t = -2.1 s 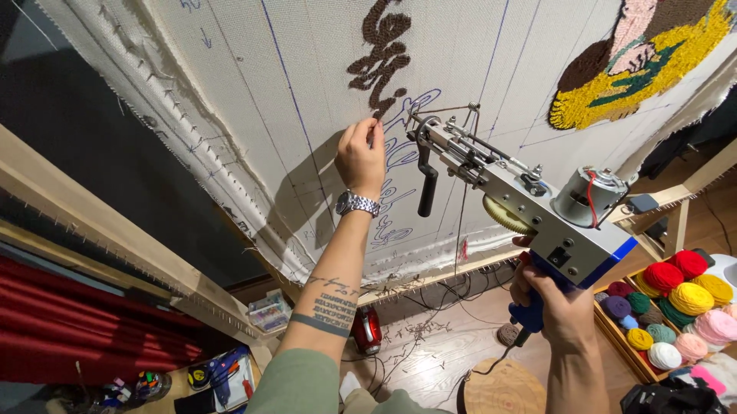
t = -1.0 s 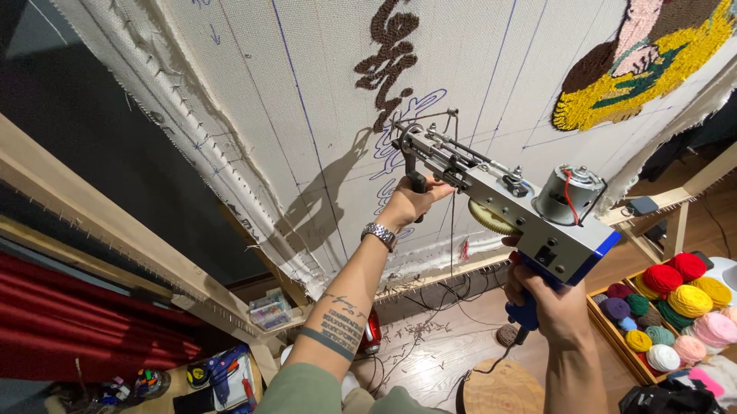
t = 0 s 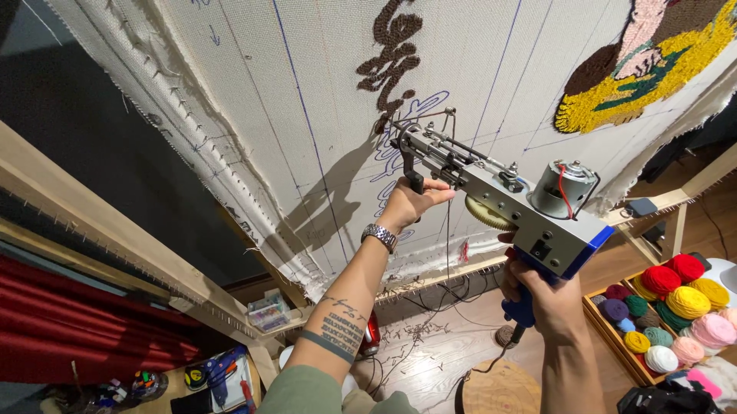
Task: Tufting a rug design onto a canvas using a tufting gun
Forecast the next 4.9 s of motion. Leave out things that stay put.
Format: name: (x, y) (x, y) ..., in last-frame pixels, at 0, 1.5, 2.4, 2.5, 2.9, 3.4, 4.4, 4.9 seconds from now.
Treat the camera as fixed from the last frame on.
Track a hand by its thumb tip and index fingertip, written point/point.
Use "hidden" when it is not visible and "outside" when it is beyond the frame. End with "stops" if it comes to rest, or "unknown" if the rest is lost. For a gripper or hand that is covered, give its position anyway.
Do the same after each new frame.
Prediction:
silver and blue tufting gun: (516, 214) (458, 179) (471, 181) (478, 184) (528, 208) (534, 214) (412, 203) (370, 212)
left hand: (455, 193)/(451, 192) (410, 160)/(408, 167) (421, 161)/(418, 157) (426, 166)/(424, 161) (459, 187)/(460, 190) (456, 192)/(458, 192) (345, 217)/(354, 216) (309, 228)/(316, 236)
right hand: (515, 263)/(505, 241) (453, 230)/(450, 216) (462, 226)/(456, 219) (466, 231)/(463, 233) (532, 260)/(527, 235) (540, 273)/(533, 258) (518, 155)/(461, 157) (389, 140)/(389, 113)

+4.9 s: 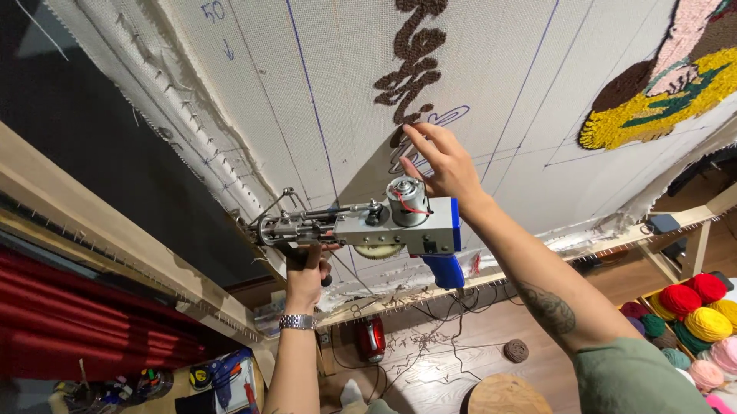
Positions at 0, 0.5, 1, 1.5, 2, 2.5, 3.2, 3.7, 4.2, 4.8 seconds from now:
silver and blue tufting gun: (380, 229) (379, 231) (383, 236) (385, 236) (391, 237) (392, 241) (389, 242) (386, 243) (396, 246) (429, 230)
left hand: (316, 243)/(324, 251) (319, 241)/(315, 255) (322, 245)/(318, 257) (322, 243)/(321, 254) (327, 246)/(323, 257) (327, 247)/(325, 257) (328, 251)/(324, 260) (323, 253)/(320, 264) (329, 253)/(328, 266) (362, 247)/(369, 251)
right hand: (403, 159)/(405, 130) (403, 158)/(405, 130) (394, 151)/(401, 122) (401, 155)/(405, 124) (406, 162)/(407, 128) (400, 153)/(401, 122) (412, 161)/(403, 131) (416, 159)/(404, 134) (418, 164)/(409, 132) (533, 251)/(481, 239)

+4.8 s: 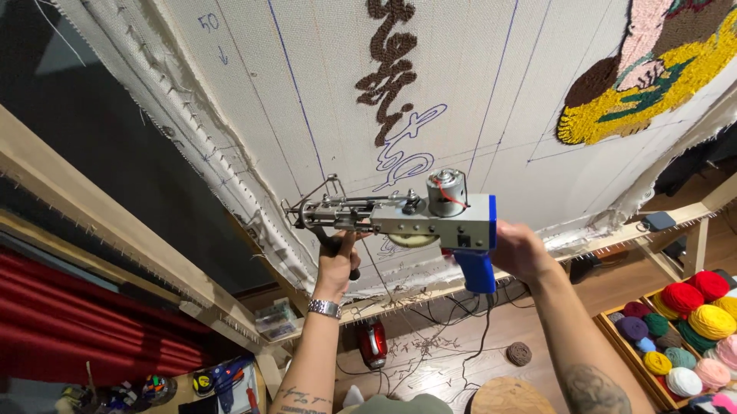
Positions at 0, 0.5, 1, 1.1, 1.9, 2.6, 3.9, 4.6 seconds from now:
silver and blue tufting gun: (412, 220) (494, 219) (518, 218) (518, 217) (493, 215) (472, 232) (510, 208) (516, 210)
left hand: (350, 237)/(357, 241) (417, 225)/(417, 228) (436, 226)/(437, 224) (438, 227)/(438, 223) (428, 208)/(423, 215) (417, 216)/(409, 228) (434, 218)/(437, 218) (436, 231)/(438, 228)
right hand: (497, 225)/(451, 218) (509, 259)/(515, 267) (528, 260)/(526, 257) (527, 261)/(526, 258) (497, 323)/(506, 328) (564, 197)/(549, 192) (530, 257)/(530, 252) (525, 249)/(533, 260)

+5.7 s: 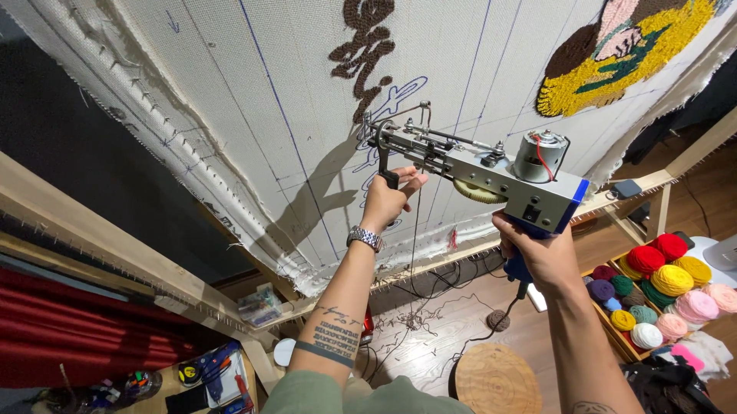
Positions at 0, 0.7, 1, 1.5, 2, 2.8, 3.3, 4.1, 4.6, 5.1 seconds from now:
silver and blue tufting gun: (493, 182) (482, 180) (456, 182) (439, 181) (443, 173) (504, 205) (517, 212) (505, 213) (496, 206) (486, 194)
left hand: (425, 180)/(414, 171) (419, 173)/(409, 166) (405, 170)/(400, 165) (393, 164)/(387, 157) (394, 155)/(382, 146) (435, 184)/(430, 182) (363, 127)/(376, 132) (397, 206)/(403, 176) (432, 194)/(425, 191) (421, 195)/(415, 192)
right hand: (495, 222)/(502, 226) (482, 215)/(488, 229) (451, 217)/(468, 229) (429, 219)/(439, 243) (430, 210)/(434, 236) (490, 248)/(497, 270) (515, 248)/(519, 272) (503, 255)/(511, 282) (501, 252)/(505, 270) (489, 242)/(492, 252)

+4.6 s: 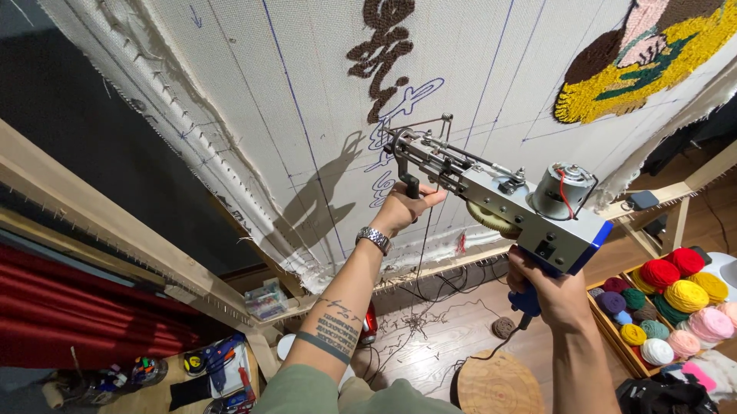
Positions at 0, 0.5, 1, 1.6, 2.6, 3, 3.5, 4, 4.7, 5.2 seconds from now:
silver and blue tufting gun: (510, 209) (500, 197) (489, 191) (459, 177) (511, 196) (520, 198) (500, 196) (486, 187) (463, 167) (496, 183)
left hand: (445, 195)/(438, 192) (433, 196)/(428, 192) (434, 189)/(430, 185) (415, 168)/(409, 160) (446, 185)/(443, 184) (446, 197)/(443, 195) (436, 199)/(430, 198) (433, 190)/(429, 186) (421, 161)/(412, 154) (431, 188)/(434, 170)
right hand: (514, 256)/(518, 274) (502, 245)/(505, 256) (484, 232)/(492, 243) (448, 216)/(454, 229) (507, 243)/(515, 256) (519, 246)/(528, 262) (500, 238)/(508, 255) (481, 225)/(489, 247) (456, 205)/(454, 216) (492, 228)/(501, 240)

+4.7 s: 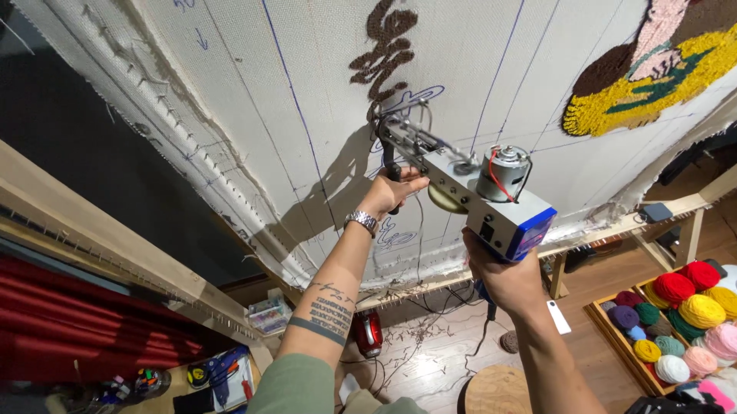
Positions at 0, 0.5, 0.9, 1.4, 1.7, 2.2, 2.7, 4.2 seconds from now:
silver and blue tufting gun: (472, 191) (507, 210) (547, 226) (516, 222) (511, 216) (533, 223) (557, 228) (517, 218)
left hand: (428, 182)/(419, 173) (438, 212)/(441, 191) (457, 215)/(455, 208) (442, 226)/(441, 220) (440, 223)/(439, 220) (439, 207)/(430, 191) (393, 142)/(394, 144) (450, 221)/(445, 215)
right hand: (466, 234)/(463, 247) (505, 263)/(514, 275) (542, 280)/(542, 298) (522, 278)/(525, 288) (517, 269)/(520, 281) (535, 272)/(540, 276) (556, 281)/(559, 277) (516, 268)/(525, 282)

